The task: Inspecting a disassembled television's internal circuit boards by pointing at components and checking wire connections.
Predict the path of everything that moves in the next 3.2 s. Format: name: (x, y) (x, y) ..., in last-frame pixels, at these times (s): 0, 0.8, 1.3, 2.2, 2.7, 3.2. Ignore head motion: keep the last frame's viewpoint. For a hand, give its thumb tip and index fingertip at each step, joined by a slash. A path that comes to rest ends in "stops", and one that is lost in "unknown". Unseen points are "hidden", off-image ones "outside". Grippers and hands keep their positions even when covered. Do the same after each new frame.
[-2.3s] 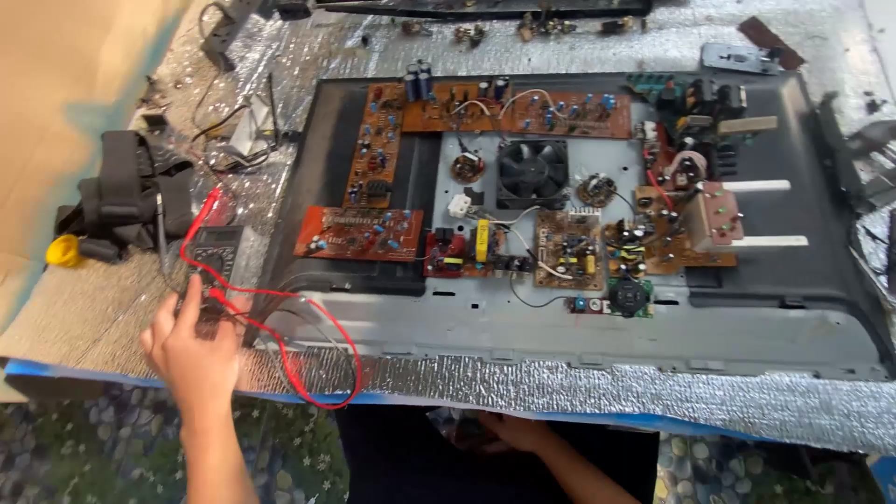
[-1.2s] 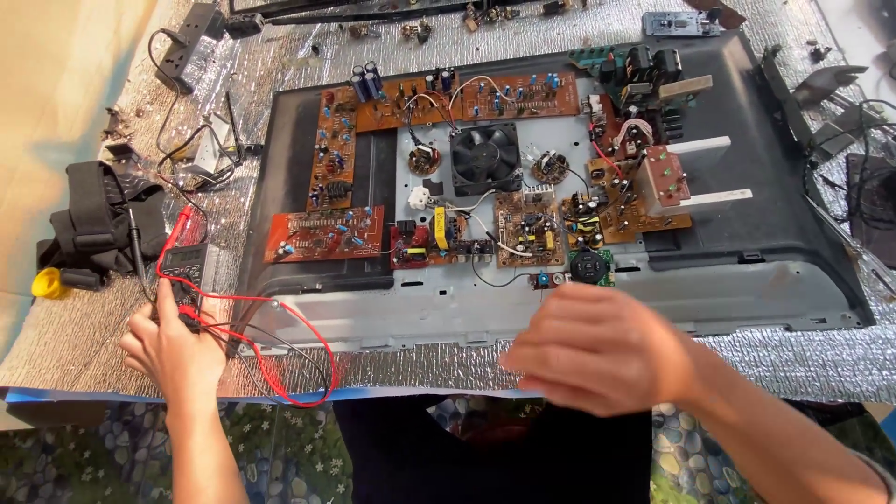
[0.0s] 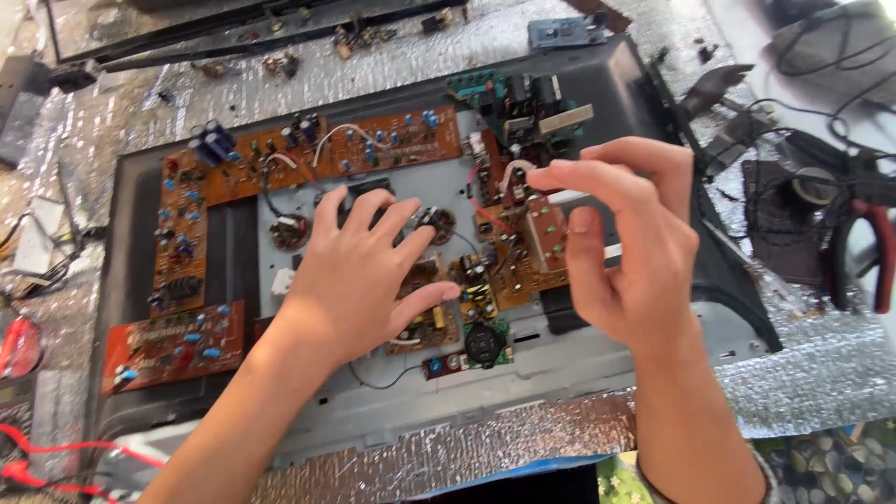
left hand: (457, 293)/(423, 237) (452, 292)/(425, 226) (452, 296)/(427, 229) (428, 287)/(415, 228) (450, 294)/(431, 223) (452, 296)/(425, 229)
right hand: (586, 205)/(551, 171) (600, 193)/(564, 155) (603, 193)/(575, 155) (631, 189)/(603, 149) (625, 178)/(592, 146) (627, 177)/(603, 142)

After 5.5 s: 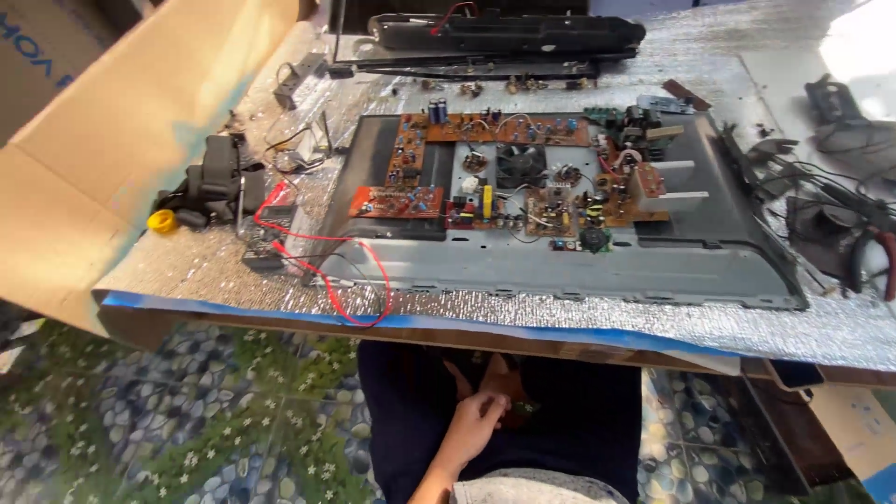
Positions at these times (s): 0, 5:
left hand: (503, 397)/(512, 401) (883, 494)/outside

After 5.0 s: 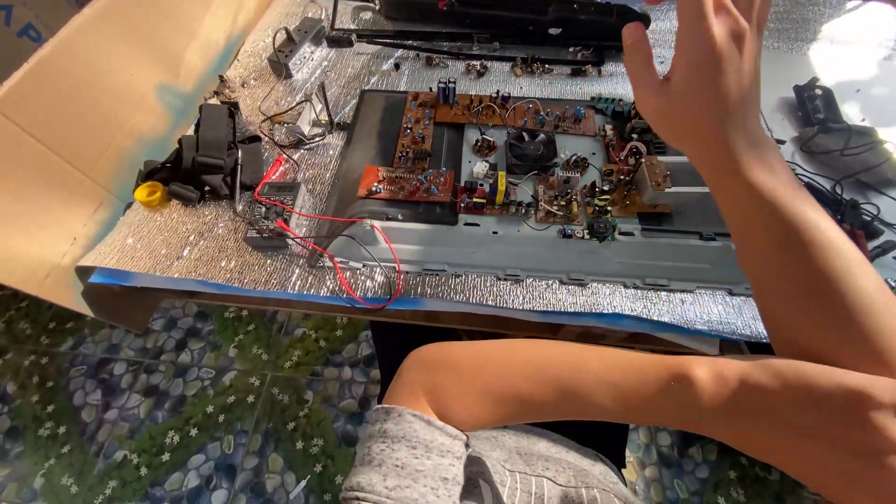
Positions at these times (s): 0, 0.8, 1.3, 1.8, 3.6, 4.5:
left hand: (888, 446)/(856, 485) (500, 165)/(504, 163) (514, 142)/(516, 141) (529, 138)/(532, 138) (402, 162)/(399, 180) (413, 186)/(353, 142)
right hand: (634, 27)/outside (595, 148)/(588, 140) (574, 138)/(570, 144) (567, 148)/(572, 152) unknown

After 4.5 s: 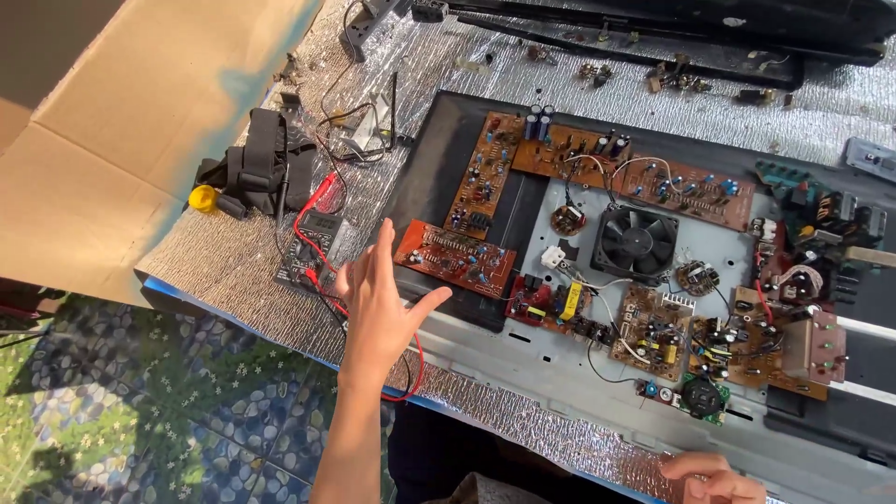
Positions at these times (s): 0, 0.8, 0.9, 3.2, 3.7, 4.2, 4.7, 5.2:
red multimeter test lead: (325, 259) (325, 259) (325, 259) (258, 251) (170, 221) (181, 253) stops
black multimeter test lead: (329, 311) (329, 311) (329, 311) (228, 258) (212, 233) (211, 254) stops
left hand: (449, 291)/(386, 224) (441, 279)/(388, 215) (441, 279)/(388, 215) (280, 276)/(275, 281) (205, 237)/(197, 250) (264, 288)/(260, 274) (396, 304)/(389, 297) (382, 298)/(388, 291)

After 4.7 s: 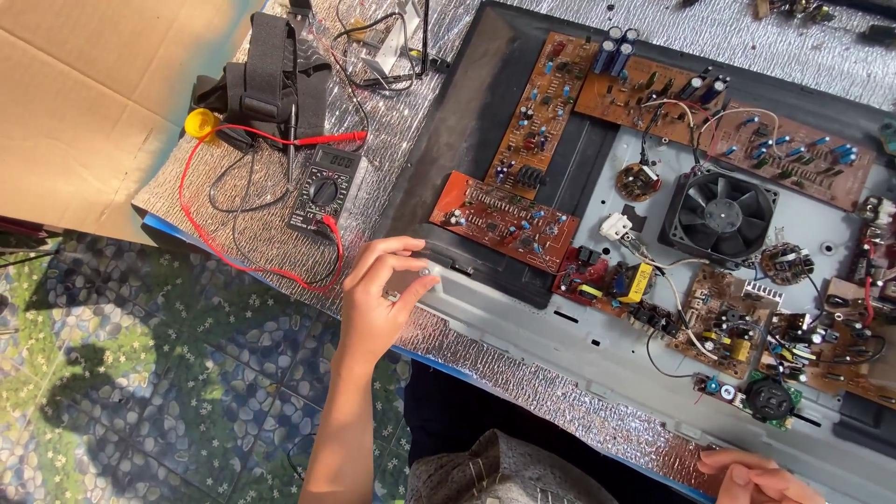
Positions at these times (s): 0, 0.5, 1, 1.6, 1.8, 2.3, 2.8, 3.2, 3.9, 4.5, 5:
left hand: (434, 275)/(425, 267) (419, 269)/(424, 260) (425, 272)/(430, 261) (419, 275)/(433, 258) (425, 274)/(435, 257) (423, 267)/(423, 258) (330, 253)/(334, 262) (423, 261)/(423, 258) (430, 272)/(432, 268) (418, 267)/(413, 265) (427, 261)/(418, 260)
right hand: (735, 460)/(729, 488) (739, 465)/(702, 455) (738, 476)/(712, 467) (736, 480)/(714, 471) (725, 465)/(713, 480) (732, 474)/(734, 472) (735, 479)/(738, 476) (721, 466)/(714, 470) (717, 463)/(721, 468) (719, 462)/(725, 468) (803, 478)/(827, 490)

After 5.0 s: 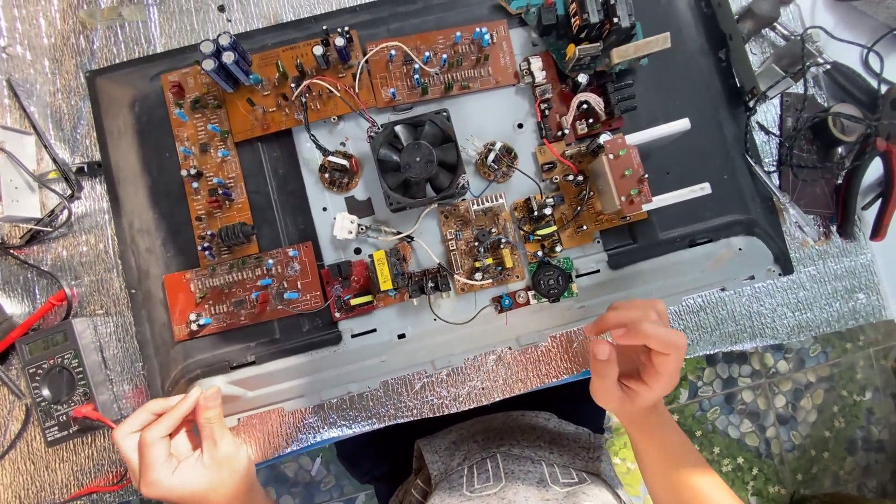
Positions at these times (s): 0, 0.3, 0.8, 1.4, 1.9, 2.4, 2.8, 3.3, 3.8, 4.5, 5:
left hand: (208, 383)/(194, 391) (199, 392)/(145, 388) (227, 410)/(155, 417) (504, 341)/(496, 316) (505, 340)/(497, 313) (504, 340)/(498, 314) (504, 340)/(498, 314) (503, 342)/(498, 315) (499, 345)/(494, 318) (499, 350)/(494, 321) (507, 360)/(505, 345)
right hand: (596, 341)/(615, 339) (510, 328)/(523, 302) (524, 303)/(501, 293) (526, 301)/(512, 287) (527, 301)/(511, 290) (530, 298)/(504, 293) (531, 300)/(504, 292) (530, 300)/(502, 293) (522, 303)/(505, 293) (513, 310)/(512, 276) (412, 228)/(429, 147)

